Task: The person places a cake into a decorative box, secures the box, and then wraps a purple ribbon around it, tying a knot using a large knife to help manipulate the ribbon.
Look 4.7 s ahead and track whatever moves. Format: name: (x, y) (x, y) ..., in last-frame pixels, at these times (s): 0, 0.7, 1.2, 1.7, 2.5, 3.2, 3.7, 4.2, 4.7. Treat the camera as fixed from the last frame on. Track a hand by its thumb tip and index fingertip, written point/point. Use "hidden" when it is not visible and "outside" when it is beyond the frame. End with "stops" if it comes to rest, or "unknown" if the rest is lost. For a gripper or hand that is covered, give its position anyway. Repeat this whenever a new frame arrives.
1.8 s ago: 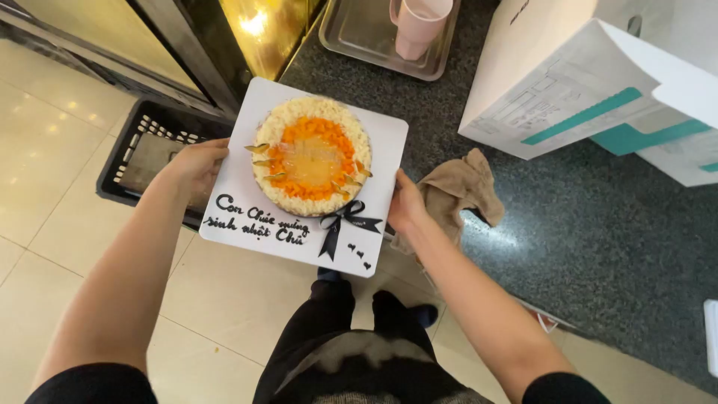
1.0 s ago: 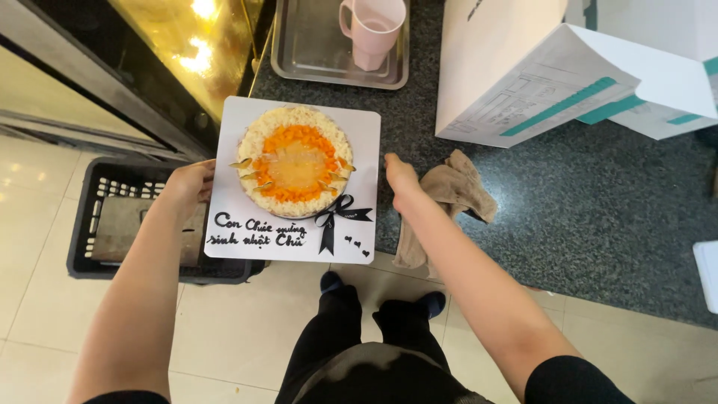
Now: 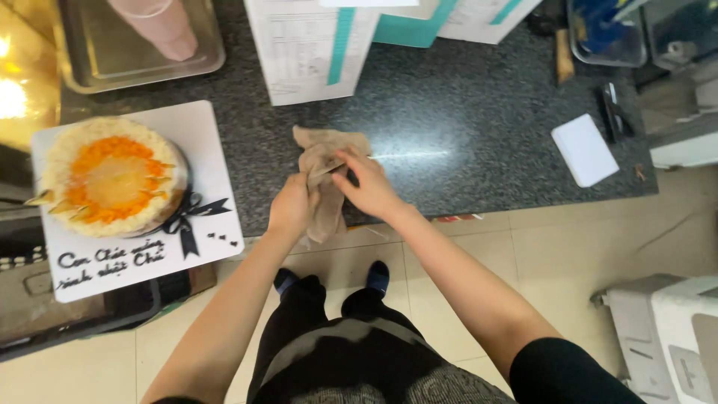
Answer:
brown cloth towel: (326, 177) (327, 203) (329, 166) (312, 195) (269, 195) stops
teal and white cake box: (312, 47) (312, 47) outside (445, 15) (475, 173) (531, 239) (512, 221) (501, 185) (496, 175)
left hand: (312, 192)/(307, 172) (304, 177)/(276, 152) (320, 177)/(327, 151) (315, 143)/(314, 114) (385, 301)/(368, 286) (453, 234)/(428, 211) (472, 263)/(428, 257) (451, 228)/(446, 223) (453, 217)/(452, 217)
right hand: (339, 177)/(341, 150) (337, 149)/(351, 130) outside (610, 126)/(594, 103) (557, 240)/(568, 227) (586, 231)/(607, 228) (484, 218)/(466, 218) (524, 203)/(492, 201) (572, 203)/(551, 190)

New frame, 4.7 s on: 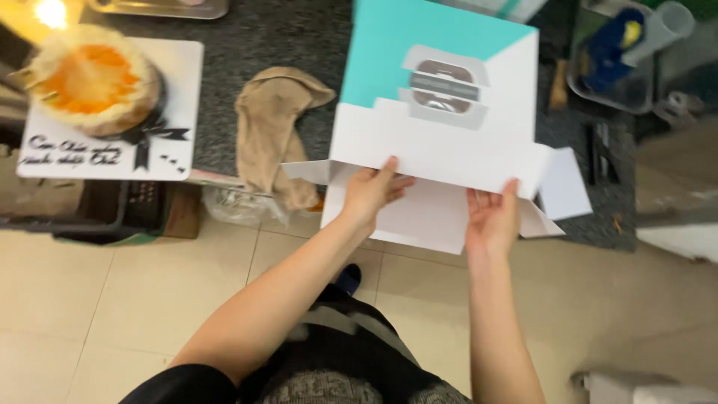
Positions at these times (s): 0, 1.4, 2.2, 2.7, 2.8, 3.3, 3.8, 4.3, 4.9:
round orange-topped cake on white board: (103, 95) (120, 60) (94, 149) (259, 235) (286, 246) (362, 230) (377, 201) (390, 194) (390, 164)
teal and white cake box: (435, 118) (307, 55) (307, 55) (307, 55) (307, 55) (307, 55) (307, 55) (307, 55) (387, 41)
left hand: (391, 160)/(396, 166) (48, 64)/(87, 77) outside/(49, 142) (214, 150)/(239, 180) (254, 158)/(271, 188) (344, 149)/(336, 166) (360, 125)/(355, 127) (285, 109)/(271, 75) (330, 90)/(330, 88)
right hand: (517, 182)/(506, 170) (239, 60)/(250, 76) (239, 171)/(217, 169) (352, 297)/(337, 276) (372, 313)/(358, 288) (414, 305)/(403, 283) (406, 278)/(397, 257) (409, 272)/(404, 248) (404, 237)/(402, 215)

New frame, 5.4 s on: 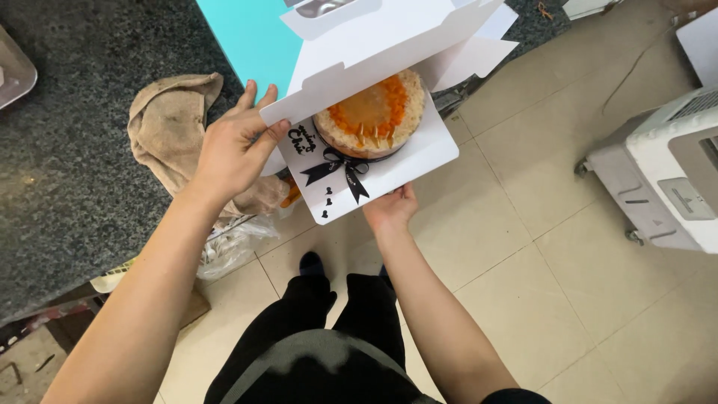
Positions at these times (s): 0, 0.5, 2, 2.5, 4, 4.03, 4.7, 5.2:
round orange-topped cake on white board: (366, 129) (362, 119) (324, 106) stops
teal and white cake box: (337, 45) (338, 39) outside outside (446, 14) (447, 12) (457, 24) (448, 22)
left hand: (287, 127)/(286, 124) (286, 122)/(286, 121) (288, 110)/(291, 98) (257, 136)/(243, 115) outside outside outside outside
right hand: (408, 176)/(393, 158) (394, 177)/(385, 171) (376, 130)/(365, 123) (463, 78)/(485, 44) outside outside outside outside

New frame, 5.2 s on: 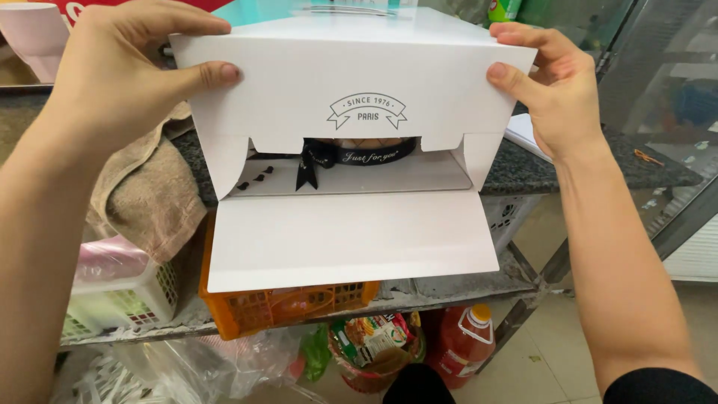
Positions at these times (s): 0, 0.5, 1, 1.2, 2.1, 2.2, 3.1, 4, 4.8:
teal and white cake box: (353, 118) (344, 121) (347, 105) (356, 104) (362, 100) (366, 105) (370, 117) (363, 107) (369, 106)
left hand: (237, 79)/(224, 33) (309, 75)/(294, 33) (321, 33)/(309, 15) (290, 32)/(281, 13) (251, 152)/(239, 122) (253, 148)/(236, 123) (288, 115)/(287, 99) (295, 136)/(289, 109) (281, 126)/(245, 88)
right hand: (493, 77)/(504, 45) (427, 73)/(428, 39) (377, 32)/(387, 17) (447, 44)/(463, 10) (490, 154)/(486, 134) (487, 140)/(486, 129) unknown

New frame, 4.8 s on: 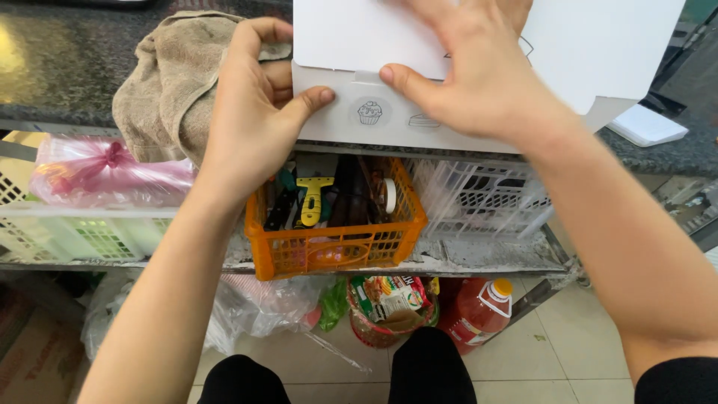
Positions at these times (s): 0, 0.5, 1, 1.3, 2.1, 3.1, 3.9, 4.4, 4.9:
teal and white cake box: (466, 67) (473, 65) (450, 51) (435, 42) (365, 38) (379, 43) (376, 25) (457, 31) (466, 53)
left hand: (331, 83)/(293, 33) (329, 64)/(264, 16) (298, 85)/(225, 34) (411, 64)/(392, 1) unknown
right hand: (391, 73)/(386, 4) (398, 55)/outside unknown

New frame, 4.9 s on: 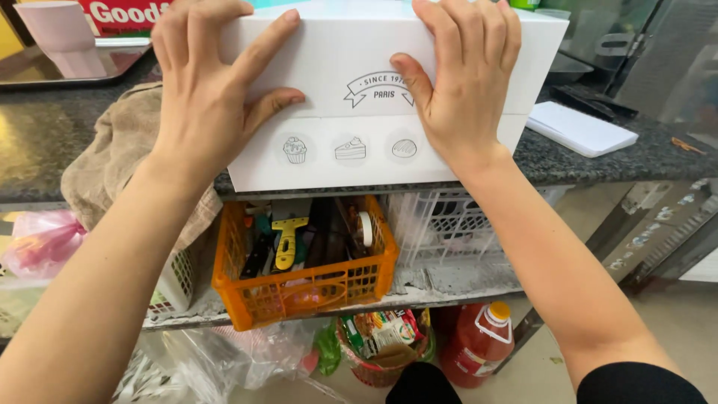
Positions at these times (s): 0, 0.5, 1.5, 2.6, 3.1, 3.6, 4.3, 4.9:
teal and white cake box: (376, 99) (306, 74) (293, 60) (280, 84) (292, 95) (295, 96) (317, 60) (409, 78)
black stapler: (591, 102) (591, 102) (605, 19) (518, 107) (516, 118) (505, 117) (362, 119) (146, 111)
left hand: (302, 101)/(290, 24) (392, 106)/(392, 11) (411, 73)/outside (405, 142)/(447, 44) (405, 146)/(454, 72) (409, 147)/(452, 79) (393, 187)/(394, 137) (167, 124)/(123, 105)
right hand: (395, 58)/(422, 6) (386, 163)/(393, 115) outside/(599, 12) (515, 123)/(530, 102) (509, 133)/(524, 109) (496, 132)/(527, 109) (385, 152)/(406, 124) (289, 104)/(265, 9)

